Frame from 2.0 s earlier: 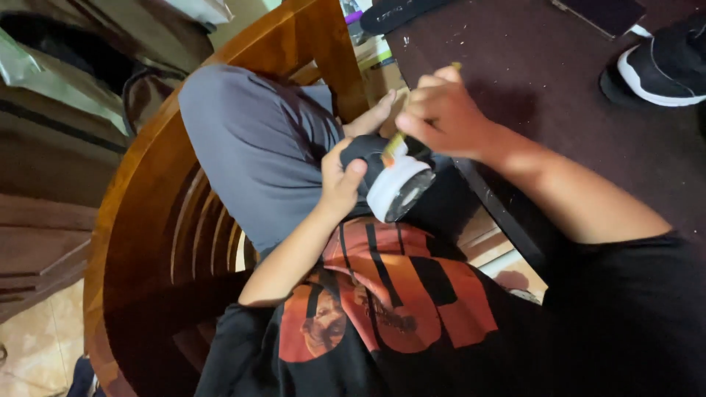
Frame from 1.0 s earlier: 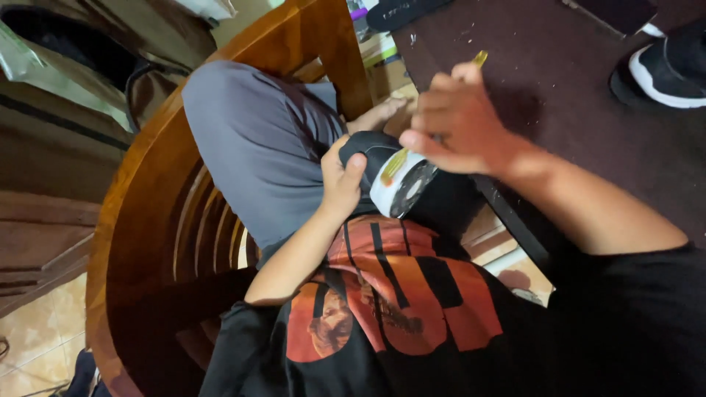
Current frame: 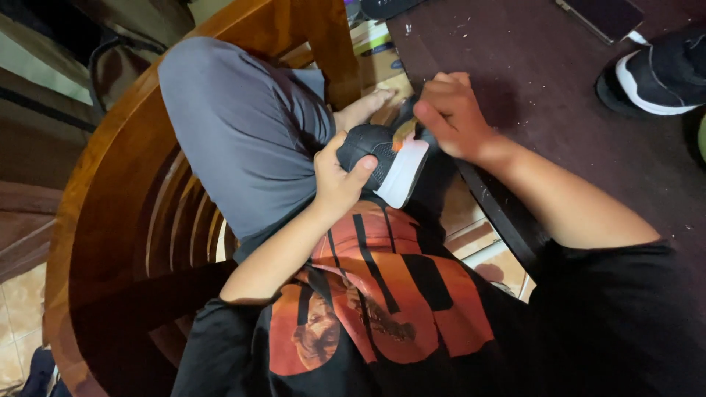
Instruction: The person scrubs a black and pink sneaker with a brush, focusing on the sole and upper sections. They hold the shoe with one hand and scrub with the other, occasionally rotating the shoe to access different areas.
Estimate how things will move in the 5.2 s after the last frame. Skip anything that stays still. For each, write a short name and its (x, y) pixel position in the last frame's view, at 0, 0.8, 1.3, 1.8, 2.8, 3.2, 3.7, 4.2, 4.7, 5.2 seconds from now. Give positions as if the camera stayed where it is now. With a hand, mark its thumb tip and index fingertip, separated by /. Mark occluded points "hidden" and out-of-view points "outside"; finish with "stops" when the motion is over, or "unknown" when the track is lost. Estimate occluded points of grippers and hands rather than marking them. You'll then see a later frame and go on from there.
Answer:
black sneaker with white and pink sole: (384, 161) (385, 162) (379, 160) (376, 159) (397, 154) (392, 155) (388, 151) (379, 159) (371, 162) (387, 176)
yellow toothbrush: (417, 119) (423, 122) (418, 133) (414, 129) (442, 119) (420, 145) (425, 149) (418, 131) (409, 139) (414, 143)
left hand: (370, 157)/(367, 148) (372, 156)/(364, 151) (363, 154)/(357, 151) (358, 153)/(345, 157) (390, 141)/(378, 143) (388, 139)/(377, 141) (379, 139)/(372, 138) (364, 146)/(374, 111) (341, 146)/(335, 131) (375, 192)/(380, 144)
right hand: (419, 106)/(436, 126) (427, 109)/(435, 117) (423, 121)/(432, 132) (418, 118)/(425, 131) (411, 125)/(461, 108) (394, 161)/(443, 139) (406, 157)/(452, 140) (427, 125)/(428, 133) (407, 131)/(419, 137) (421, 135)/(421, 143)

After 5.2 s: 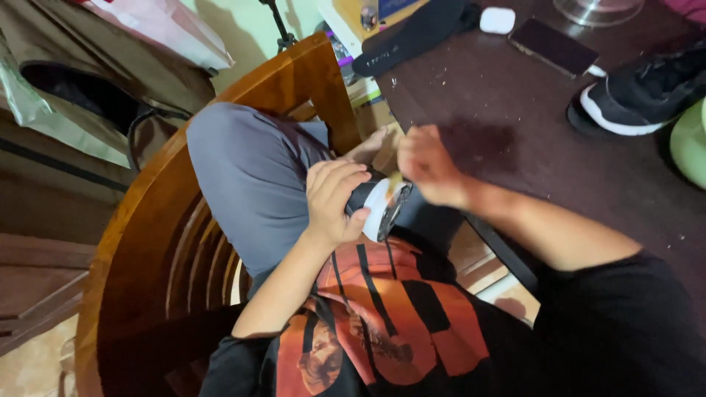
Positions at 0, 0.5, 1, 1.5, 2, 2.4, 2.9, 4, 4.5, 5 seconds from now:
black sneaker with white and pink sole: (377, 204) (383, 207) (377, 204) (380, 200) (381, 208) (388, 207) (386, 208) (427, 205) (440, 214) (440, 227)
yellow toothbrush: (402, 174) (397, 168) (404, 158) (404, 157) (408, 177) (411, 160) (414, 160) (501, 184) (484, 220) (487, 212)
left hand: (367, 218)/(370, 177) (365, 206)/(377, 177) (358, 203)/(372, 178) (354, 196)/(373, 175) (358, 201)/(375, 181) (362, 206)/(380, 181) (364, 206)/(380, 178) (423, 236)/(433, 201) (439, 235)/(446, 206) (437, 261)/(451, 229)
right hand: (406, 167)/(409, 174) (397, 144)/(412, 167) (404, 135)/(423, 156) (406, 129)/(419, 150) (401, 156)/(413, 165) (402, 137)/(434, 147) (406, 136)/(439, 142) (513, 190)/(505, 184) (485, 215)/(490, 207) (497, 208)/(498, 212)

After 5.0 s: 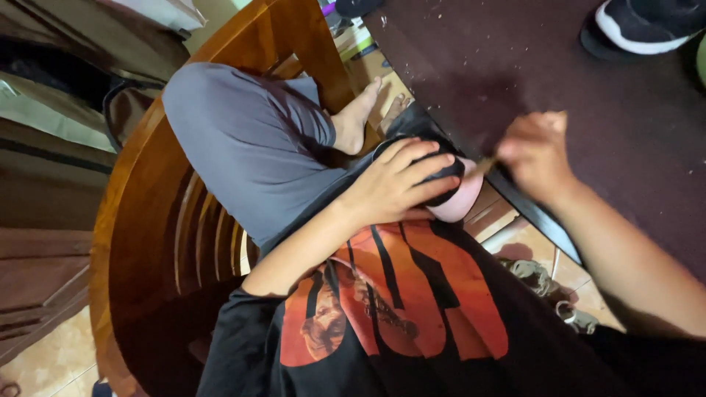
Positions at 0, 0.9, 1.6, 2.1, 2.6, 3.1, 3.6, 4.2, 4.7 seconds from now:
black sneaker with white and pink sole: (445, 180) (444, 180) (421, 176) (411, 159) (431, 148) (435, 163) (439, 173) (429, 184) (435, 169)
yellow toothbrush: (494, 160) (495, 150) (451, 145) (468, 116) (506, 100) (483, 139) (474, 148) (475, 138) (472, 121)
left hand: (443, 216)/(456, 180) (437, 198)/(451, 169) (410, 185)/(426, 159) (403, 171)/(406, 136) (416, 149)/(422, 116) (426, 174)/(424, 135) (433, 184)/(433, 149) (421, 191)/(430, 150) (422, 183)/(429, 143)
right hand: (505, 154)/(506, 159) (503, 142)/(510, 152) (462, 130)/(468, 137) (469, 96)/(485, 119) (516, 71)/(517, 101) (491, 108)/(504, 124) (471, 132)/(485, 134) (468, 111)/(480, 130) (464, 105)/(475, 128)

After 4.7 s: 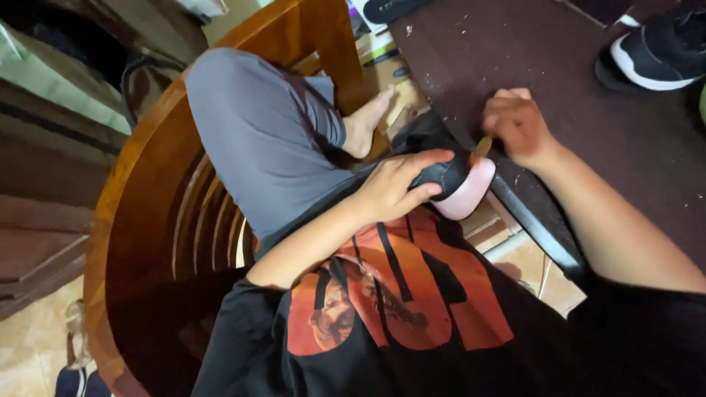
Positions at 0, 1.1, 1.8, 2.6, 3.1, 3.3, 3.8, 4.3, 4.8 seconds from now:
black sneaker with white and pink sole: (452, 180) (452, 172) (440, 173) (436, 166) (415, 146) (388, 131) (406, 118) (400, 120) (405, 133)
yellow toothbrush: (489, 139) (496, 145) (486, 156) (476, 153) (484, 126) (455, 145) (476, 128) (458, 145) (477, 144)
left hand: (439, 191)/(449, 154) (438, 178)/(447, 145) (427, 180)/(434, 143) (420, 170)/(426, 134) (407, 148)/(397, 118) (379, 126)/(363, 98) (416, 139)/(405, 100) (398, 130)/(393, 97) (397, 139)/(398, 106)
right hand: (483, 123)/(490, 145) (493, 139)/(517, 136) (490, 132)/(502, 147) (487, 132)/(489, 139) (490, 131)/(490, 126) (486, 160)/(457, 133) (488, 157)/(484, 143) (477, 159)/(465, 154) (499, 158)/(482, 161)

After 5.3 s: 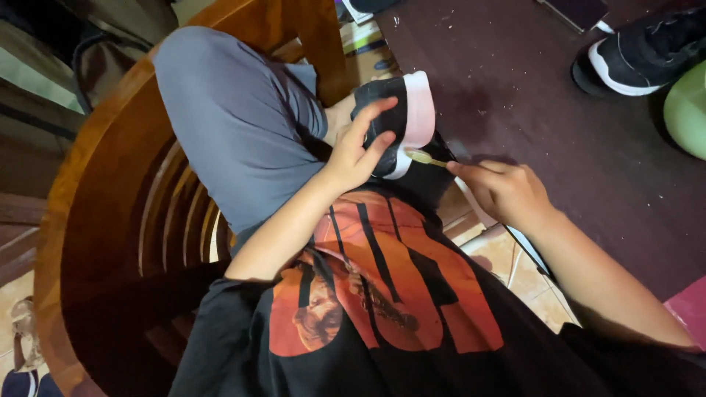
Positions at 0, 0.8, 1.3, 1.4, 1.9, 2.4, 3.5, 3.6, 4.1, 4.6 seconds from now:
black sneaker with white and pink sole: (395, 121) (396, 126) (395, 127) (397, 125) (409, 135) (411, 141) (446, 170) (444, 174) (442, 173) (430, 185)
yellow toothbrush: (443, 163) (447, 162) (462, 146) (450, 159) (472, 150) (482, 176) (519, 144) (485, 181) (482, 178) (497, 157)
left hand: (390, 134)/(394, 101) (390, 137)/(392, 104) (389, 137)/(392, 104) (391, 139)/(394, 105) (401, 154)/(410, 122) (398, 161)/(410, 131) (420, 179)/(451, 149) (421, 183)/(450, 152) (421, 181)/(451, 153) (426, 207)/(429, 157)
right hand: (475, 169)/(463, 171) (478, 169)/(462, 168) (487, 163)/(471, 164) (482, 168)/(470, 170) (496, 171)/(485, 166) (493, 189)/(491, 176) (522, 140)/(526, 146) (502, 164)/(509, 164) (498, 168)/(510, 167) (501, 154)/(519, 152)

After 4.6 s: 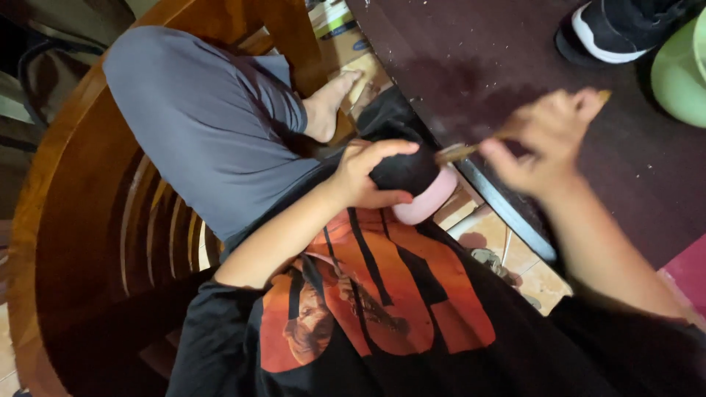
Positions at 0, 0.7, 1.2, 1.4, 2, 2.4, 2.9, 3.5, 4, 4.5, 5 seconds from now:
black sneaker with white and pink sole: (415, 180) (407, 173) (406, 174) (402, 175) (403, 175) (395, 174) (395, 155) (389, 117) (378, 117) (363, 118) (376, 120)
yellow toothbrush: (483, 144) (468, 161) (458, 168) (447, 185) (449, 159) (434, 188) (451, 168) (481, 53) (419, 119) (513, 224) (460, 48)
left hand: (412, 202)/(412, 149) (409, 201)/(402, 150) (408, 205)/(402, 155) (399, 202)/(394, 152) (394, 201)/(398, 150) (394, 215)/(393, 155) (402, 177)/(399, 139) (399, 70)/(391, 54) (379, 65)/(373, 52) (361, 78)/(349, 59) (377, 79)/(369, 55)
right hand: (487, 142)/(505, 138) (466, 173)/(471, 160) (454, 173)/(460, 171) (446, 179)/(452, 175) (448, 159)/(463, 161) (437, 177)/(450, 180) (449, 164)/(463, 151) (471, 38)/(515, 39) (403, 91)/(444, 75) (542, 217)/(508, 206) (453, 45)/(490, 37)

